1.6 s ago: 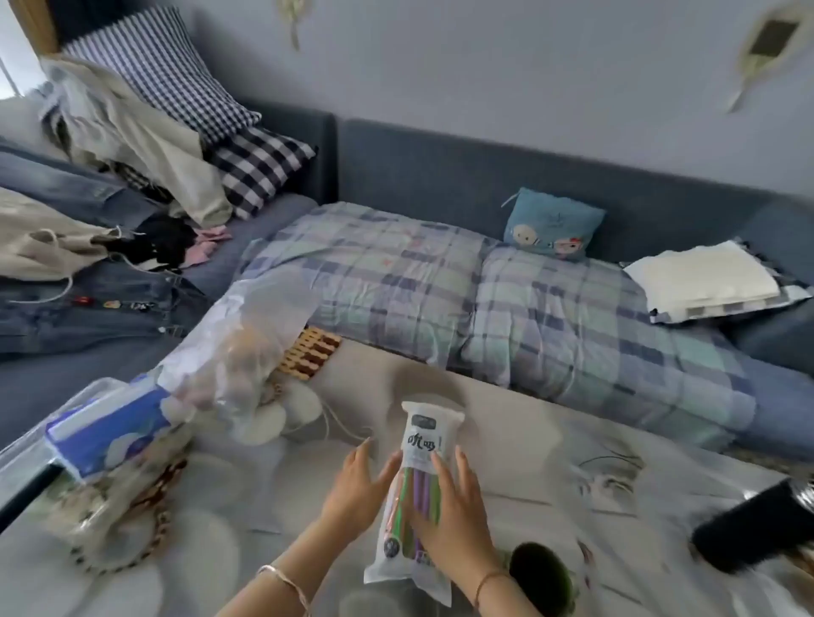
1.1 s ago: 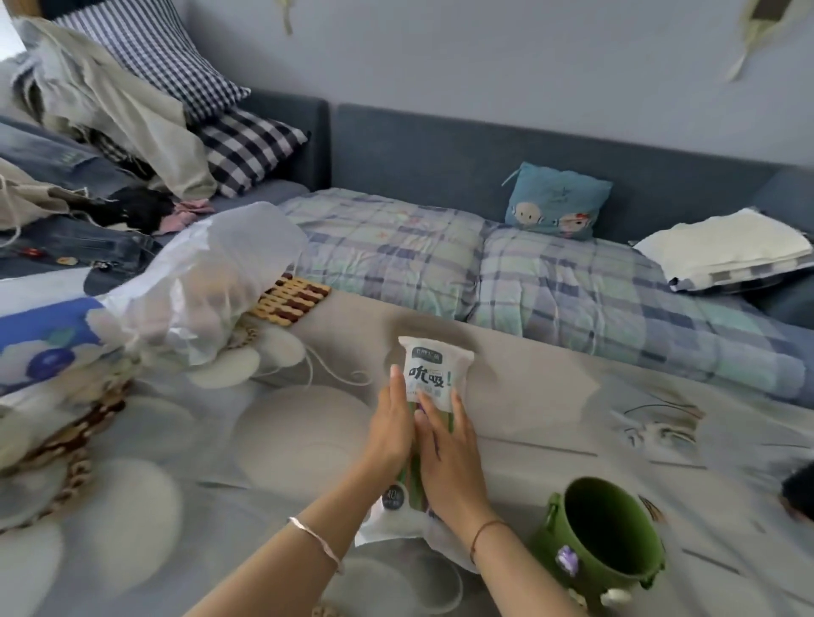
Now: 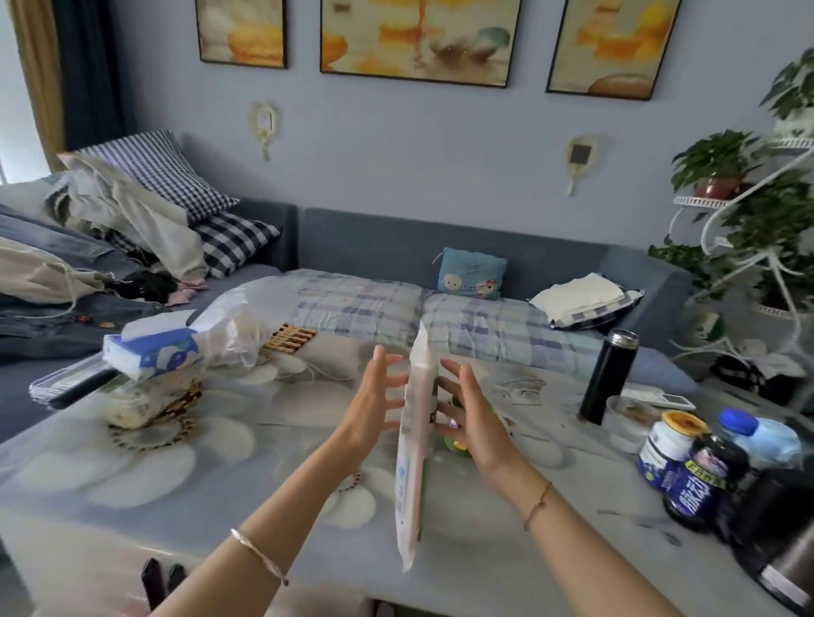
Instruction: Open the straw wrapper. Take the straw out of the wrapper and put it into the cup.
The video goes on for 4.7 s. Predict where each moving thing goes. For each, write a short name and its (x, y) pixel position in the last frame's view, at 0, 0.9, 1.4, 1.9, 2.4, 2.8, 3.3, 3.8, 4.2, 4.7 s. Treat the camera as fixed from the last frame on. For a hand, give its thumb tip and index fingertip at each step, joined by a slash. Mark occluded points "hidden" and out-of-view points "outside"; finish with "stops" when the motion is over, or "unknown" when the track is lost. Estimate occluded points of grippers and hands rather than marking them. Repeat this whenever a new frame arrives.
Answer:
white plastic straw package: (415, 445) (417, 483) (412, 495) (404, 488) (408, 406) (399, 366) (340, 363) (378, 325) (366, 338) (361, 397)
left hand: (379, 346)/(410, 354) (437, 380)/(436, 409) (435, 397)/(431, 417) (415, 389)/(408, 412) (388, 340)/(391, 366) (349, 327)/(425, 389) (411, 354)/(405, 369) (462, 401)/(441, 377) (455, 390)/(439, 374) (417, 380)/(421, 386)
right hand: (464, 360)/(430, 353) (432, 396)/(432, 430) (435, 406)/(422, 437) (418, 408)/(395, 424) (458, 335)/(445, 351) (409, 331)/(415, 340) (468, 362)/(457, 359) (477, 392)/(453, 374) (467, 396)/(449, 387) (463, 391)/(461, 396)

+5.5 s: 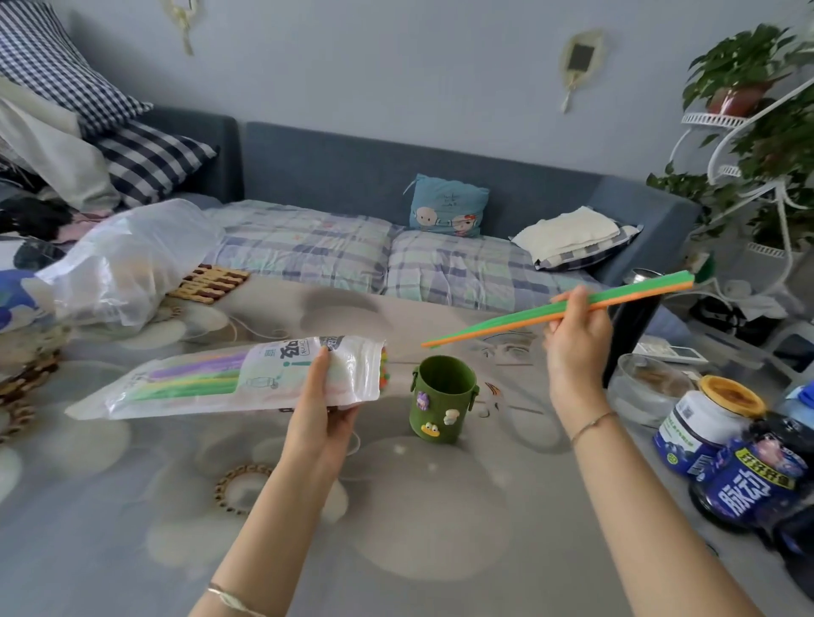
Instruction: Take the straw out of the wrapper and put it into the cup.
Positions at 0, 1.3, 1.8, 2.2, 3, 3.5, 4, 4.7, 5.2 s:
white plastic straw package: (235, 379) (247, 377) (277, 311) (263, 383) (286, 394) (259, 385) (271, 380) (274, 378) (293, 327)
small bunch of green and orange straws: (562, 309) (474, 321) stops
bunch of orange, green, blue and pink straws: hidden hidden hidden (421, 380) (478, 361) (563, 301) (510, 325) (477, 331) (483, 326)
left hand: (331, 347)/(343, 347) (361, 359)/(363, 362) (421, 384)/(404, 368) (356, 361)/(368, 359) (372, 365)/(382, 357) (344, 354)/(343, 356) (357, 357)/(352, 355) (357, 357)/(352, 355) (413, 370)/(399, 358)
right hand: (579, 284)/(552, 305) (440, 372)/(429, 363) (446, 377)/(418, 367) (445, 369)/(445, 378) (457, 339)/(461, 379) (569, 274)/(546, 292) (483, 320)/(485, 342) (469, 331)/(463, 344) (485, 375)/(451, 364)

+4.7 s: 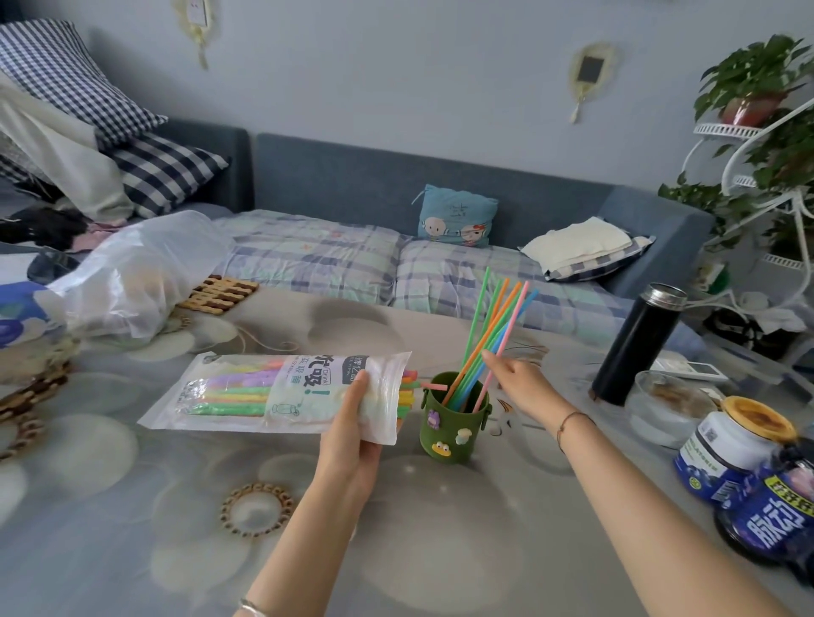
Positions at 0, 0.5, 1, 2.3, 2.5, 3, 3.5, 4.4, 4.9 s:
white plastic straw package: (282, 394) (303, 344) (304, 326) (262, 398) (266, 397) (276, 397) (316, 298) (291, 398) (302, 406)
small bunch of pink and green straws: hidden hidden hidden (542, 324) (503, 349) (511, 353) stops
bunch of purple and yellow straws: hidden hidden hidden hidden hidden hidden hidden (457, 392) (504, 399)
left hand: (368, 374)/(361, 371) (425, 389)/(411, 375) (432, 390)/(421, 375) (358, 376)/(349, 369) (362, 376)/(353, 370) (368, 378)/(357, 370) (446, 402)/(436, 390) (379, 383)/(388, 372) (386, 386)/(397, 379)
right hand: (482, 347)/(475, 360) (499, 394)/(463, 382) (476, 388)/(458, 384) (536, 294)/(530, 332) (485, 332)/(491, 343) (492, 375)/(524, 383) (490, 395)/(461, 390) (501, 367)/(498, 380) (508, 362)/(488, 378)

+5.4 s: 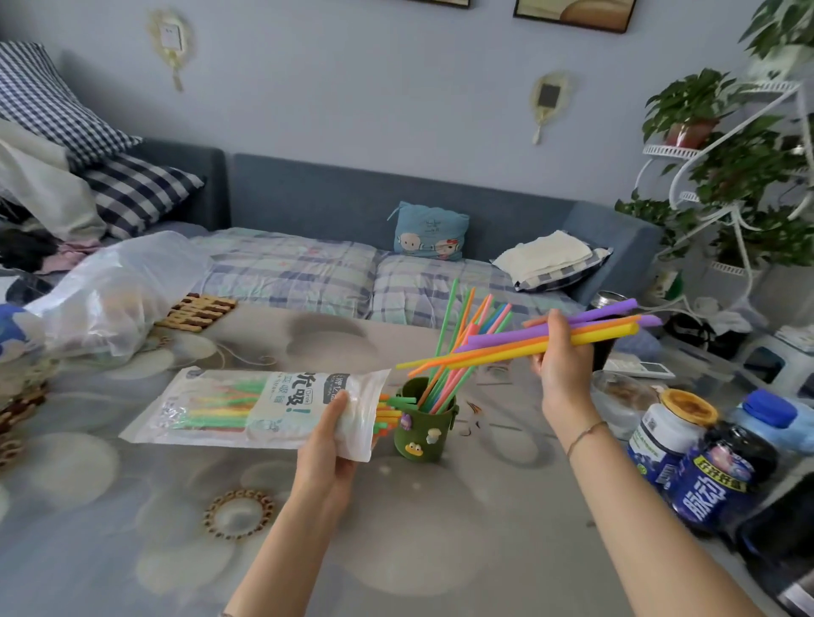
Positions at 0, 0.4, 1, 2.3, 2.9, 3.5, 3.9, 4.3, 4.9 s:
white plastic straw package: (261, 411) (257, 411) (259, 409) (231, 363) (228, 356) (242, 408) (241, 400) (250, 401) (250, 393)
bunch of purple and yellow straws: (534, 338) (496, 329) (447, 358) (459, 362) (459, 362) (459, 362) (459, 362) (457, 356) (439, 343)
single purple straw: hidden hidden (401, 358) (435, 365) (383, 350) (431, 340) (414, 350) stops
left hand: (350, 394)/(355, 391) (348, 396)/(345, 387) (346, 391)/(343, 383) (300, 361)/(308, 365) (298, 349)/(304, 350) (329, 406)/(331, 403) (329, 403)/(332, 398) (335, 402)/(337, 398) (330, 394)/(337, 390)
right hand: (553, 308)/(530, 327) (500, 290)/(487, 322) (435, 333)/(461, 323) (391, 343)/(416, 344) (375, 344)/(382, 346) (434, 333)/(438, 328) (430, 369)/(460, 373) (409, 370)/(448, 366) (416, 370)/(420, 359)

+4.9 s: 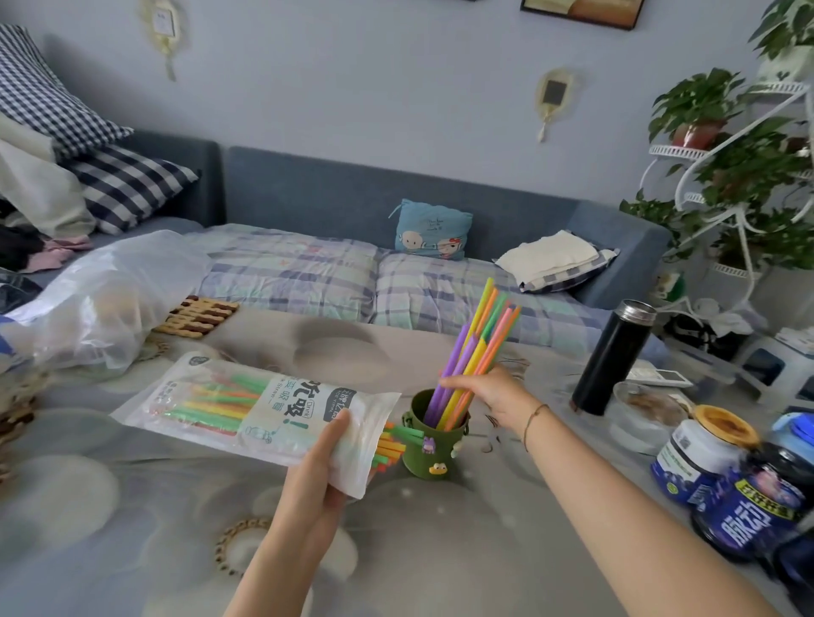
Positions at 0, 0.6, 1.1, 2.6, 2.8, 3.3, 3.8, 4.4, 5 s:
white plastic straw package: (265, 415) (266, 420) (287, 353) (311, 437) (287, 441) (269, 442) (286, 445) (216, 451) (228, 437)
bunch of purple and yellow straws: (466, 359) (475, 374) (475, 374) (475, 374) (475, 374) (475, 374) hidden hidden hidden
bunch of long green, orange and yellow straws: hidden hidden (446, 465) (466, 444) (475, 438) (524, 433) (561, 349) (623, 318) (536, 316)
left hand: (352, 416)/(356, 409) (363, 417)/(350, 403) (422, 429)/(401, 412) (393, 425)/(399, 418) (374, 418)/(381, 411) (358, 415)/(372, 407) (363, 409)/(385, 403) (313, 408)/(329, 401) (321, 403)/(331, 392)
right hand: (438, 385)/(441, 373) (514, 426)/(512, 432) (457, 434)/(432, 430) (487, 422)/(488, 431) (508, 413)/(510, 423) (535, 393)/(529, 414) (531, 309)/(516, 344) (618, 271)/(599, 304) (520, 279)/(512, 315)

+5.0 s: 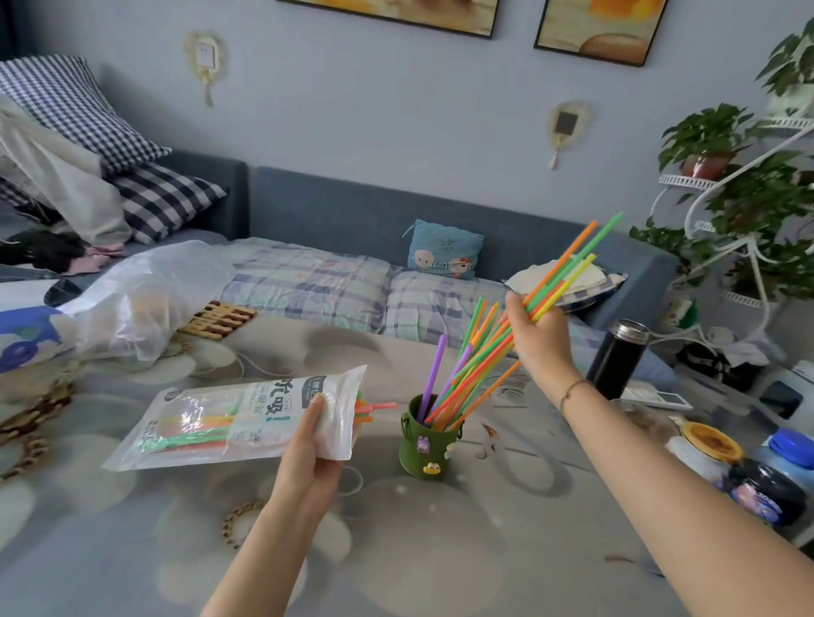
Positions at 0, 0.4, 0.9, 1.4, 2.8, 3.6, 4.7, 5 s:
white plastic straw package: (242, 422) (251, 417) (249, 419) (252, 421) (259, 422) (267, 433) (228, 439) (219, 435)
bunch of long green, orange and yellow straws: (521, 324) (468, 346) (466, 356) stops
bunch of yellow, pink and green straws: hidden hidden hidden hidden (423, 437) (482, 424) (495, 352) (554, 316)
left hand: (326, 398)/(336, 388) (326, 393)/(339, 388) (324, 396)/(333, 391) (330, 399)/(342, 392) (345, 403)/(357, 407) (349, 409)/(356, 407) (327, 407)/(333, 405) (329, 413)/(327, 407)
right hand: (510, 292)/(503, 325) (442, 344)/(458, 366) (469, 302)/(500, 259) (486, 317)/(514, 284) (457, 415)/(458, 427) (519, 395)/(503, 407) (510, 304)/(484, 333) (574, 268)/(534, 292)

